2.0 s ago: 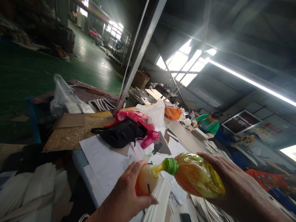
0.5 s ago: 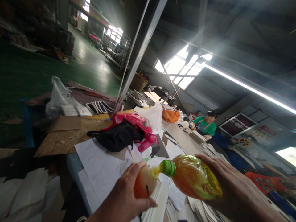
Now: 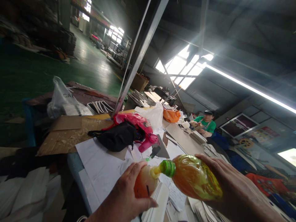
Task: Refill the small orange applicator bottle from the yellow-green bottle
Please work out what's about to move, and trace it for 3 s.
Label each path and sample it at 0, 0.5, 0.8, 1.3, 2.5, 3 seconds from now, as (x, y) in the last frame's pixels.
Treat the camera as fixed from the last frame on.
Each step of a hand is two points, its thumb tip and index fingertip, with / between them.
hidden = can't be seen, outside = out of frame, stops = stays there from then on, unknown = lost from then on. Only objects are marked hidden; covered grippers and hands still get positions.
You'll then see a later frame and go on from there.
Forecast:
yellow-green plastic bottle: (194, 177) (193, 178) (193, 179) (192, 179) (185, 182) (184, 183)
left hand: (149, 203)/(146, 166) (148, 205)/(145, 167) (148, 204)/(145, 166) (149, 203)/(145, 165) (149, 200)/(147, 164) (145, 196)/(147, 163)
right hand: (201, 186)/(195, 159) (201, 186)/(195, 161) (202, 186)/(195, 161) (197, 188)/(194, 161) (186, 193)/(190, 163) (186, 193)/(190, 165)

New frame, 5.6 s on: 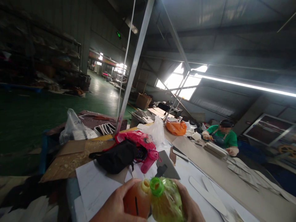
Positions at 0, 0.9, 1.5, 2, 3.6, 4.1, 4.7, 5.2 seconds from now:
small orange applicator bottle: (137, 200) (144, 212) (116, 191) (93, 183) hidden hidden (99, 200) (99, 200)
yellow-green plastic bottle: (166, 200) (170, 208) (158, 212) (139, 191) (132, 183) stops
left hand: outside/(149, 189) outside/(154, 199) (126, 200)/(118, 172) (101, 184)/(94, 170) unknown
right hand: (166, 221)/(169, 183) outside/(171, 187) outside/(163, 191) (133, 193)/(145, 181) (130, 212)/(140, 197) outside outside outside

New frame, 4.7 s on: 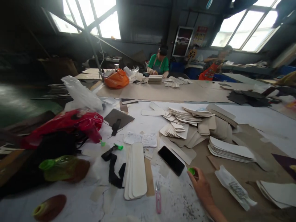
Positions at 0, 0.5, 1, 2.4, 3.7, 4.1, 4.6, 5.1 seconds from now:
yellow-green plastic bottle: (66, 169) (66, 169) (60, 170) (74, 160) (76, 158) stops
round green screw cap: (191, 171) (136, 147) (56, 163) (45, 162) (47, 161) (47, 162) (54, 161) (46, 163)
right hand: (189, 172)/(191, 169) (140, 150)/(143, 140) (78, 160)/(71, 152) (60, 158)/(66, 153) (56, 158)/(69, 150) (63, 161)/(64, 157) (67, 158)/(69, 157) (54, 158)/(60, 152)

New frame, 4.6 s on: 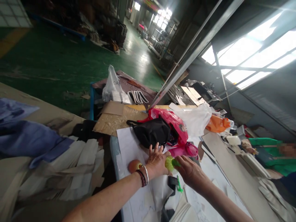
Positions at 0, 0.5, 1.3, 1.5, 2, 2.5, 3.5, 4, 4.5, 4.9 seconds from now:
small orange applicator bottle: (135, 166) (135, 166) (135, 166) (135, 166) (135, 166) (135, 166) (135, 166) (135, 167) (142, 198) outside
yellow-green plastic bottle: (169, 163) (168, 163) (160, 160) (160, 161) (157, 161) (160, 163) stops
green pointed nozzle cap: (179, 187) (179, 187) (179, 187) (179, 187) (179, 187) (180, 187) (181, 188) outside outside outside
left hand: (174, 178)/(170, 157) (171, 175)/(169, 155) (164, 164)/(165, 152) (166, 166)/(165, 153) (161, 163)/(163, 150) (164, 166)/(165, 152) (134, 178)/(125, 160) (135, 171)/(132, 160) (143, 202)/(144, 183) outside
right hand: (176, 165)/(175, 165) (175, 158)/(177, 157) (174, 153)/(173, 156) (169, 153)/(171, 156) (173, 150)/(171, 156) unknown

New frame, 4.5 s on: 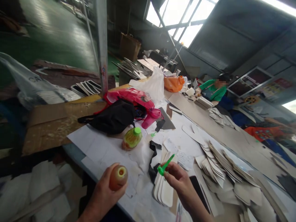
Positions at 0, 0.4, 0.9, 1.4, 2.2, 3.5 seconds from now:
small orange applicator bottle: (118, 178) (148, 187) (169, 194) (177, 204) (171, 193) (183, 204)
green pointed nozzle cap: (164, 166) (163, 183) (189, 182) (199, 186) (197, 181) (223, 204)
left hand: (123, 179)/(118, 165) (150, 197)/(150, 173) (171, 214)/(169, 188) outside/(177, 201) outside/(169, 190) outside/(184, 196)
right hand: (164, 172)/(162, 168) (163, 188)/(160, 181) (188, 188)/(182, 177) (202, 193)/(189, 176) (200, 190)/(188, 168) (210, 214)/(199, 192)

